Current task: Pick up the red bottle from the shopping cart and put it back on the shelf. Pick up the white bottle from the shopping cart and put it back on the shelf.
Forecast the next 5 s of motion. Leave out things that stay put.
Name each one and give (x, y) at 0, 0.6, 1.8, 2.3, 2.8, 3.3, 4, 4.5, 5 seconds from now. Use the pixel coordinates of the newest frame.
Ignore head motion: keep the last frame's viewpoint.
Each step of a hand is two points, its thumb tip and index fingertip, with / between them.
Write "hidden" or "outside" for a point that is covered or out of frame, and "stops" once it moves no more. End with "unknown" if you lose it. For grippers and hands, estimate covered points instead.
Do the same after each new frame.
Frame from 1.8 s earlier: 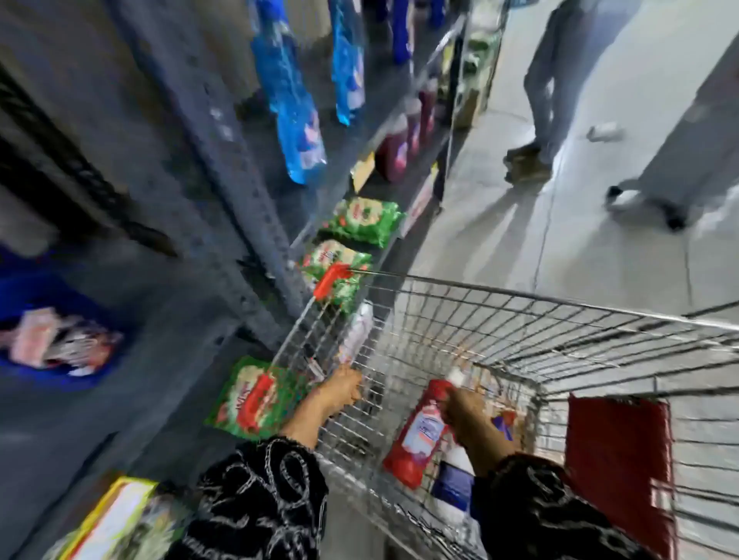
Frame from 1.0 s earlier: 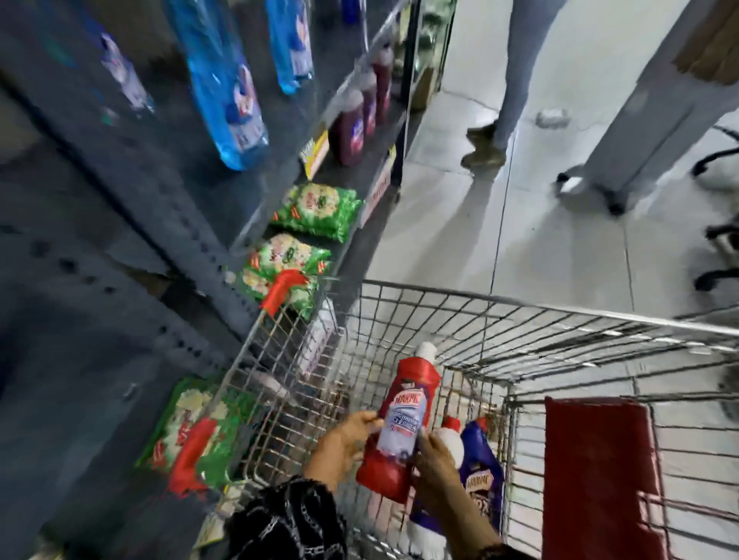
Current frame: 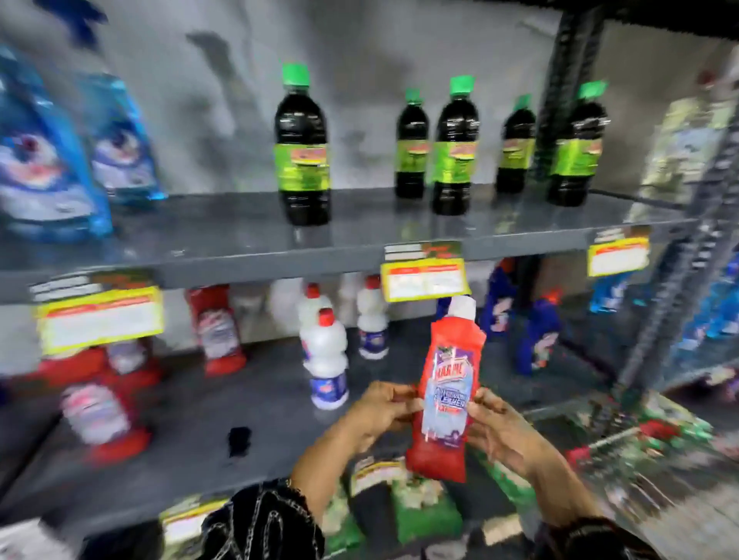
red Harpic bottle with white cap: (447, 393) (228, 378) hidden hidden hidden hidden hidden (233, 356) (233, 356)
white bottle with red cap: outside outside outside outside outside outside (701, 468) (454, 351) (401, 346)
left hand: (427, 408)/(434, 404) (207, 409)/(211, 397) (519, 422)/(519, 422) outside outside outside (701, 519)/(701, 520) (445, 404)/(450, 384) (399, 394)/(384, 368)
right hand: (463, 416)/(466, 405) (247, 394)/(246, 374) (543, 407)/(532, 413) outside outside outside (690, 447)/(679, 448) (442, 353)/(443, 342) (385, 344)/(402, 330)

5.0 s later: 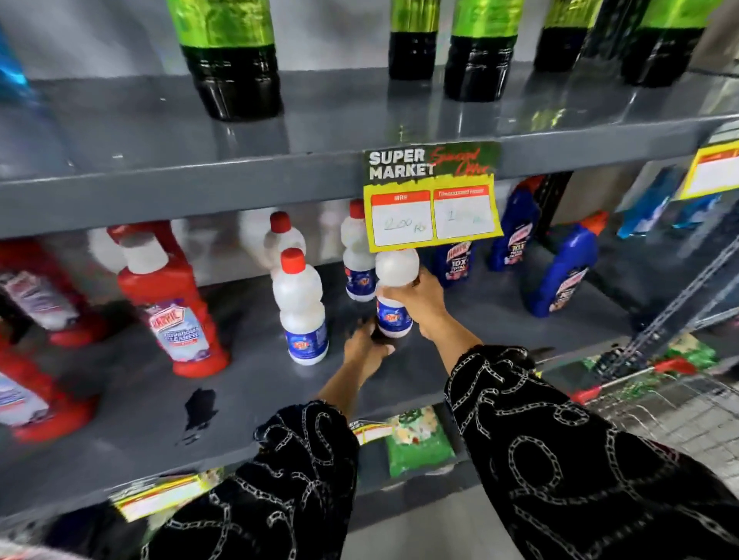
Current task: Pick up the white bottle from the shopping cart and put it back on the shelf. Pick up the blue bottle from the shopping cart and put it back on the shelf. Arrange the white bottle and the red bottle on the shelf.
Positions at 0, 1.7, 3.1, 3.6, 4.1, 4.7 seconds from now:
blue Harpic bottle with orange cap: hidden outside (612, 353) (485, 282) (475, 274) (478, 275)
left hand: (393, 346)/(375, 313) outside (582, 358)/(585, 333) (462, 302)/(469, 263) (462, 306)/(459, 278) (217, 404)/(218, 408)
right hand: (376, 289)/(397, 270) outside (645, 358)/(626, 341) (507, 278)/(507, 269) (500, 282)/(510, 279) (366, 324)/(406, 295)

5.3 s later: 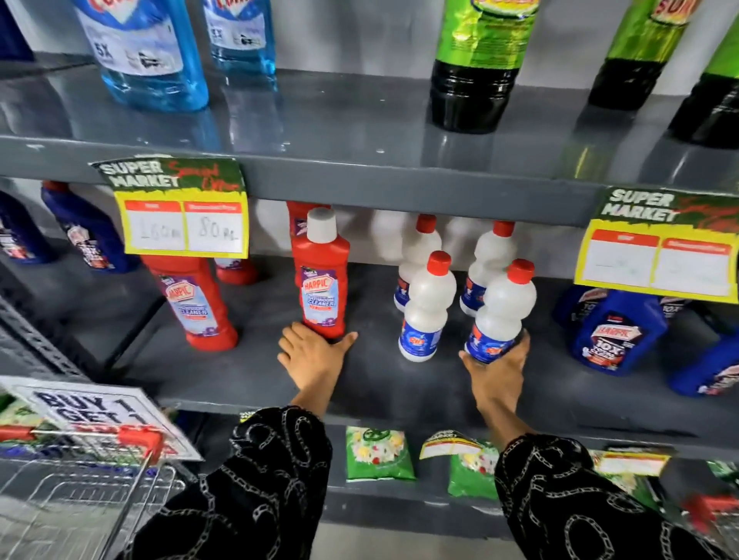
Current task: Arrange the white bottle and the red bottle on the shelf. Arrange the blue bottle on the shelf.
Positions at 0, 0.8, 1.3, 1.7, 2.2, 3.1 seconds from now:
red Harpic bottle with white cap: (321, 281) (289, 296) stops
left hand: (359, 336)/(301, 336) (320, 348)/(272, 347) (320, 345)/(272, 345) (329, 358)/(280, 360) (539, 384)/(557, 390) (614, 363)/(600, 348)
right hand: (459, 354)/(521, 330) (456, 358)/(510, 343) (467, 356)/(509, 342) (470, 370)/(508, 341) (618, 397)/(643, 379) (632, 362)/(624, 353)

